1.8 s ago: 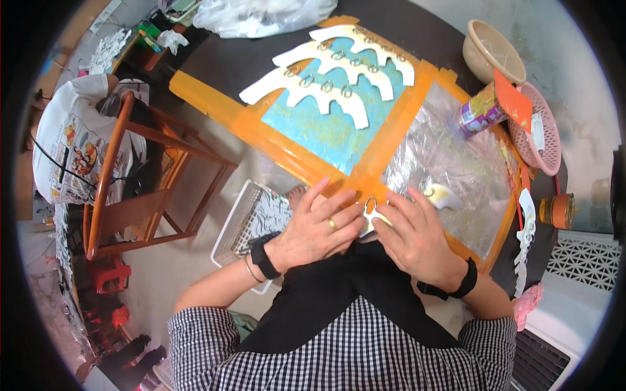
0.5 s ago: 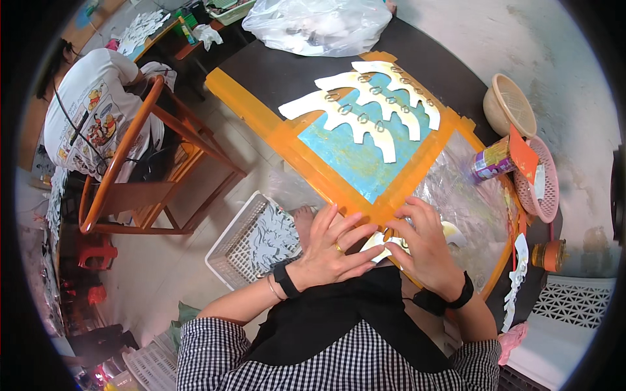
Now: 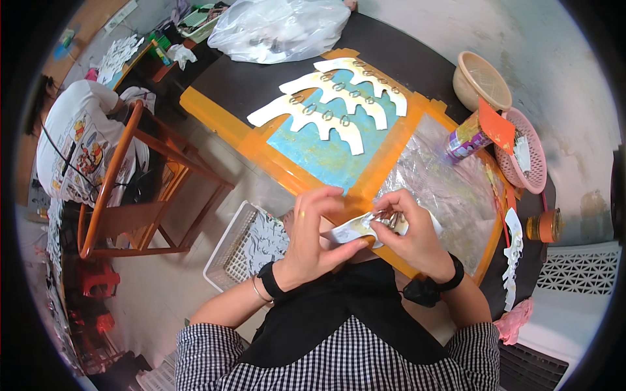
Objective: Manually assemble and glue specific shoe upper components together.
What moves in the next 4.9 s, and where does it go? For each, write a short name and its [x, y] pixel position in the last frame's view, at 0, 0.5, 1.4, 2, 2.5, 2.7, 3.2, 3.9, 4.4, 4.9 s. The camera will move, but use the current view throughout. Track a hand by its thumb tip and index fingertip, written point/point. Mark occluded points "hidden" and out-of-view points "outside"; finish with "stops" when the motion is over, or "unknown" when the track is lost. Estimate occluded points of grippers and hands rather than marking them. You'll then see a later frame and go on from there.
white shoe upper piece with metal rings: [372, 225] [371, 230] [369, 236] [374, 241] [371, 234] [371, 235] [372, 227] [377, 201] [374, 199] [373, 208]
left hand: [360, 237]/[352, 220] [361, 211]/[359, 211] [366, 225]/[358, 227] [367, 237]/[360, 227] [354, 218]/[356, 217] [357, 222]/[361, 213] [354, 209]/[356, 202] [345, 203]/[359, 186] [376, 208]/[362, 197] [371, 203]/[355, 187]
right hand: [373, 227]/[379, 209] [372, 225]/[375, 213] [367, 238]/[370, 231] [368, 212]/[367, 224] [362, 216]/[369, 225] [370, 208]/[369, 223] [376, 213]/[368, 218] [392, 187]/[384, 187] [387, 192]/[383, 189] [383, 192]/[375, 195]

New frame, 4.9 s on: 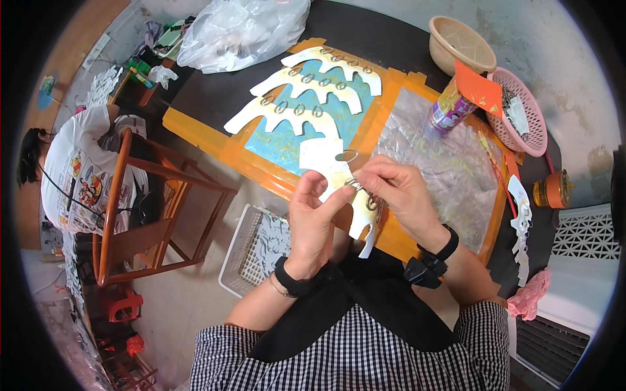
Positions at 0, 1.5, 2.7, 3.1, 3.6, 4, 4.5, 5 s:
white shoe upper piece with metal rings: [354, 195] [366, 207] [373, 213] [374, 215] [373, 213] [373, 215] [371, 207] [372, 209]
left hand: [351, 191]/[333, 177] [315, 199]/[290, 168] [363, 209]/[366, 202] [364, 210]/[368, 203] [365, 208]/[367, 201] [357, 214]/[364, 208] [352, 233]/[366, 214] [352, 232]/[366, 213]
right hand: [360, 178]/[354, 182] [375, 201]/[376, 196] [387, 207]/[386, 201] [384, 203]/[380, 199] [388, 209]/[385, 201] [389, 211]/[386, 205] [385, 209]/[385, 203] [394, 213]/[387, 202]

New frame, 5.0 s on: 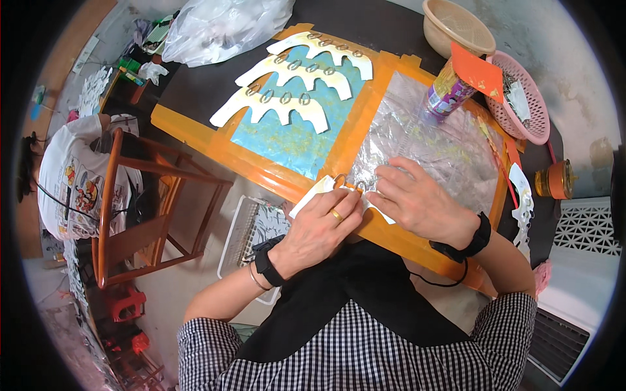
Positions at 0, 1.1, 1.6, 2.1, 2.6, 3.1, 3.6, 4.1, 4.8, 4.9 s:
white shoe upper piece with metal rings: [366, 200] [366, 204] [366, 204] [358, 210] [358, 216] [356, 216] [357, 216] [358, 214] [365, 202] [365, 202]
left hand: [346, 224]/[359, 205] [342, 204]/[356, 192] [343, 207]/[352, 194] [346, 213]/[343, 197] [349, 206]/[342, 203] [345, 201]/[341, 197] [345, 201]/[342, 195] [346, 199]/[350, 194] [351, 200]/[360, 194] [351, 202]/[359, 196]
right hand: [389, 205]/[381, 193] [394, 205]/[373, 194] [392, 210]/[376, 200] [379, 221]/[365, 204] [384, 227]/[367, 202] [379, 231]/[365, 204] [378, 229]/[367, 201] [378, 220]/[369, 202] [389, 209]/[379, 206] [388, 207]/[379, 204]

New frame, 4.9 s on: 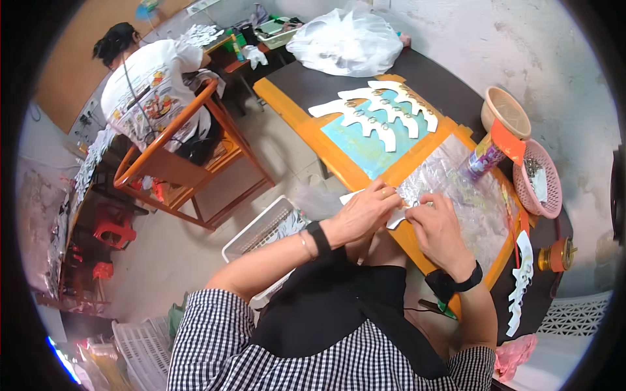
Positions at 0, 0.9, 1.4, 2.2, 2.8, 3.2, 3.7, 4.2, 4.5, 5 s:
white shoe upper piece with metal rings: [400, 213] [398, 213] [397, 214] [395, 225] [395, 219] [395, 221] [406, 219] [395, 216] [396, 208] [396, 189]
left hand: [388, 212]/[398, 207] [375, 221]/[390, 214] [376, 222]/[389, 213] [380, 239]/[385, 223] [379, 236]/[387, 216] [382, 242]/[389, 218] [386, 241]/[388, 218] [379, 240]/[389, 219] [380, 231]/[390, 210] [398, 176]/[380, 143]
right hand: [417, 223]/[411, 217] [418, 224]/[411, 215] [414, 233]/[403, 214] [411, 237]/[404, 223] [410, 232]/[404, 216] [411, 234]/[403, 219] [437, 217]/[428, 199] [397, 214]/[400, 201] [398, 208]/[404, 199] [402, 187]/[419, 173]

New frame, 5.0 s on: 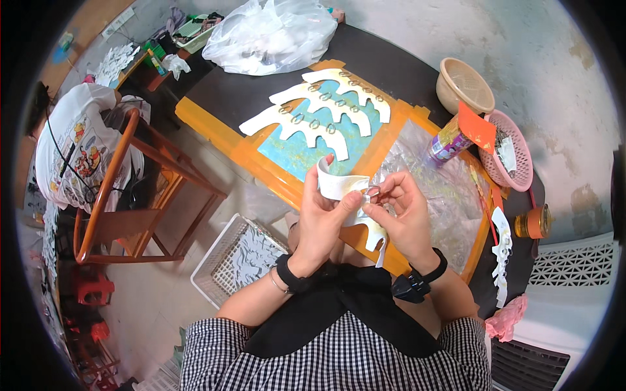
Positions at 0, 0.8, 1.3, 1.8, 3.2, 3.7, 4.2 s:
white shoe upper piece with metal rings: [360, 211] [363, 205] [356, 217] [354, 218] [357, 208] [360, 198] [353, 199]
left hand: [359, 197]/[331, 157] [361, 204]/[344, 172] [358, 193]/[342, 163] [349, 185]/[344, 171] [342, 175]/[343, 163] [357, 192]/[354, 182] [344, 181]/[343, 176]
right hand: [366, 207]/[382, 189] [375, 189]/[376, 176] [360, 203]/[357, 202] [368, 195]/[361, 201] [364, 202]/[357, 205] [364, 200]/[363, 187] [365, 200]/[358, 197]

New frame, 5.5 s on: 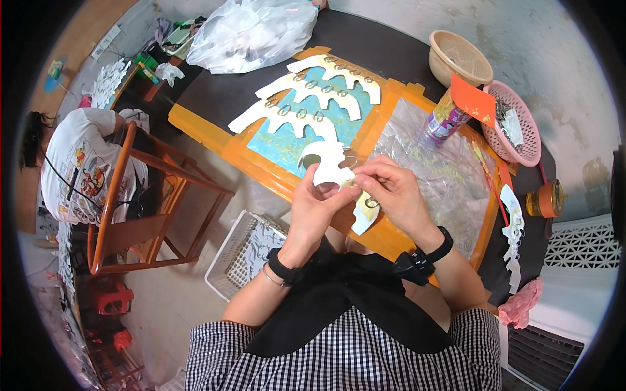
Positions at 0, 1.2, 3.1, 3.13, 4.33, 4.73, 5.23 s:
white shoe upper piece with metal rings: [344, 178] [346, 183] [375, 212] stops
left hand: [356, 189]/[340, 166] [352, 192]/[332, 157] [370, 212]/[382, 194] [370, 213]/[382, 194] [359, 213]/[368, 207] [355, 218]/[375, 210] [367, 224]/[373, 209]
right hand: [359, 180]/[352, 175] [360, 177]/[360, 179] [381, 211]/[386, 205] stops

